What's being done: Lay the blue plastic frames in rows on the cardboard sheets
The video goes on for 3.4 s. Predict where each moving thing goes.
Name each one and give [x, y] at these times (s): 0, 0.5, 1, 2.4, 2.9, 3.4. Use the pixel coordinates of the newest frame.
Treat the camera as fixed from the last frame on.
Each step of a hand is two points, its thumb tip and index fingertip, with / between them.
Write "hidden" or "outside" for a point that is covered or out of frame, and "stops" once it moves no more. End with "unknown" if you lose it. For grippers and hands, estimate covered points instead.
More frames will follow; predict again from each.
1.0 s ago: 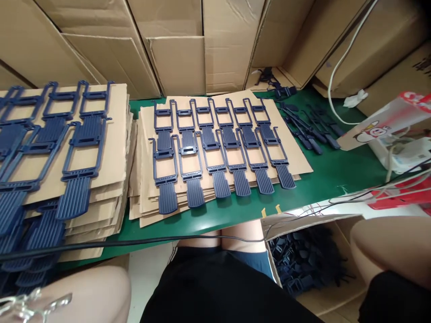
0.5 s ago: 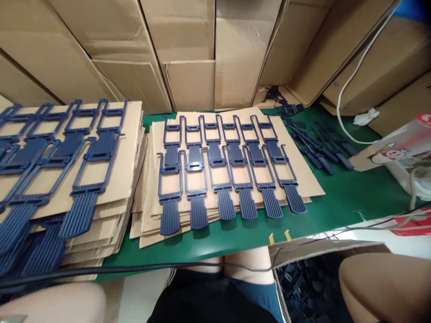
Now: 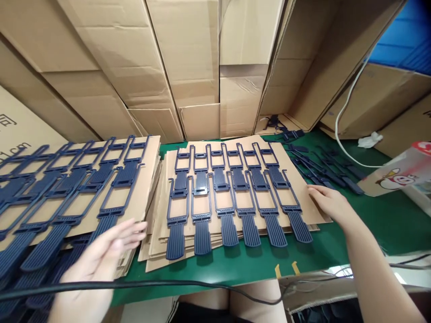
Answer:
cardboard sheet loaded with blue frames: [236, 191] [238, 190] [240, 190] [241, 192] [242, 191] [255, 199]
left hand: [122, 236]/[131, 222] [157, 246]/[160, 221] [153, 236]/[153, 219] [184, 235]/[162, 216] [165, 220]/[166, 218] [183, 225]/[184, 215]
right hand: [310, 189]/[306, 188] [311, 190]/[307, 191] [311, 191]/[306, 190] [310, 183]/[307, 185] [303, 184]/[305, 188] [321, 197]/[317, 189]

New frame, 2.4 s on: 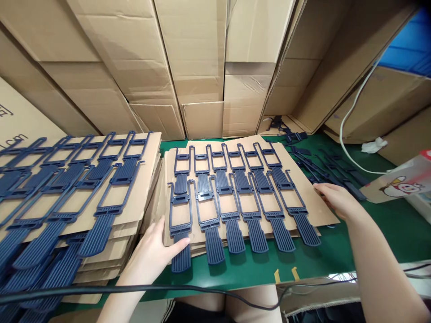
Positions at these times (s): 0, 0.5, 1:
cardboard sheet loaded with blue frames: [242, 193] [243, 192] [257, 202]
left hand: [183, 235]/[161, 215] [164, 220]/[165, 217] [182, 226]/[183, 216]
right hand: [313, 187]/[309, 188] [305, 188]/[307, 192] [324, 202]/[320, 193]

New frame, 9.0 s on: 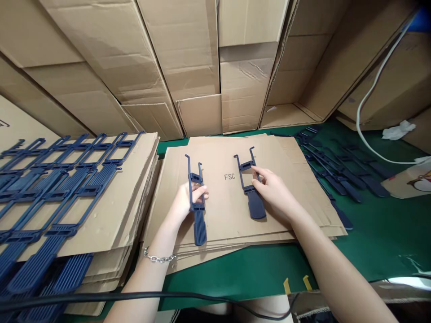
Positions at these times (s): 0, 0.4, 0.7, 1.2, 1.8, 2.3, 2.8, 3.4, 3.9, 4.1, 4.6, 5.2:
blue plastic frame: [197, 197] [199, 199] [198, 199] [193, 195] [185, 174] stops
blue plastic frame: [250, 184] [245, 185] [245, 185] [250, 188] [253, 188] [249, 185] [215, 181] [202, 172] stops
bunch of blue plastic frames: [330, 168] [330, 168] [330, 168] [330, 168] [330, 168] [330, 168] [330, 168] [330, 168] [330, 168] [330, 168] [330, 168] [331, 177]
left hand: [210, 187]/[204, 188] [189, 184]/[186, 169] [203, 195]/[201, 180] [217, 218]/[208, 194] [203, 186]/[192, 171] [194, 193]/[188, 180] [189, 191]/[185, 178] [183, 196]/[185, 180] [183, 193]/[191, 181] [183, 194]/[193, 196] [179, 195]/[185, 201] [182, 195]/[190, 201]
right hand: [255, 180]/[251, 168] [253, 180]/[250, 170] [250, 185]/[247, 185] [249, 195]/[249, 181] [253, 193]/[254, 187] [251, 210]/[242, 191] [221, 204]/[209, 186] [201, 195]/[194, 178] [244, 165]/[239, 145] [313, 154]/[318, 140] unknown

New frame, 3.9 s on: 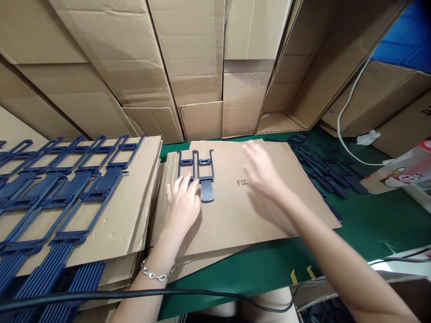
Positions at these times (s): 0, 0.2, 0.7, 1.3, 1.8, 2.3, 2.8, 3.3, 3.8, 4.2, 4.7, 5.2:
bunch of blue plastic frames: [319, 167] [319, 167] [319, 167] [323, 175] [326, 170] [343, 154] [277, 195] [220, 194] [213, 181] [211, 182] [207, 201] [208, 230]
tangled pair of blue plastic frames: hidden hidden [299, 140] [299, 140] [299, 140] [299, 140] [299, 140] [293, 139] [288, 138] [294, 124] [335, 87] [238, 183]
left hand: [192, 194]/[198, 183] [194, 194]/[202, 196] [190, 195]/[195, 202] [193, 196]/[200, 202] [197, 197]/[207, 202] [229, 199]/[243, 204] [257, 192]/[247, 176] [229, 183]/[227, 183] [222, 181]/[222, 183] [221, 181]/[221, 183] [226, 187]/[229, 182] [242, 195]/[255, 191]
right hand: [250, 166]/[245, 147] [308, 156]/[311, 143] unknown

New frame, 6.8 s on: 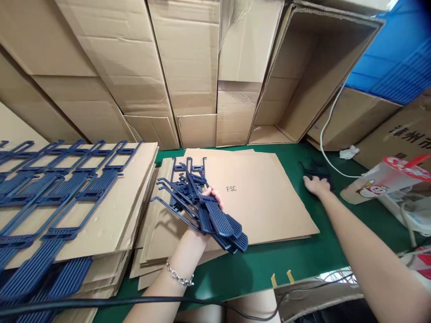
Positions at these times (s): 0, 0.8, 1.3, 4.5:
small bunch of blue plastic frames: [319, 175] [303, 182] [286, 165] hidden
right hand: [305, 177]/[314, 179] [302, 181]/[305, 179] [284, 161]/[285, 161] [214, 213]/[219, 190]

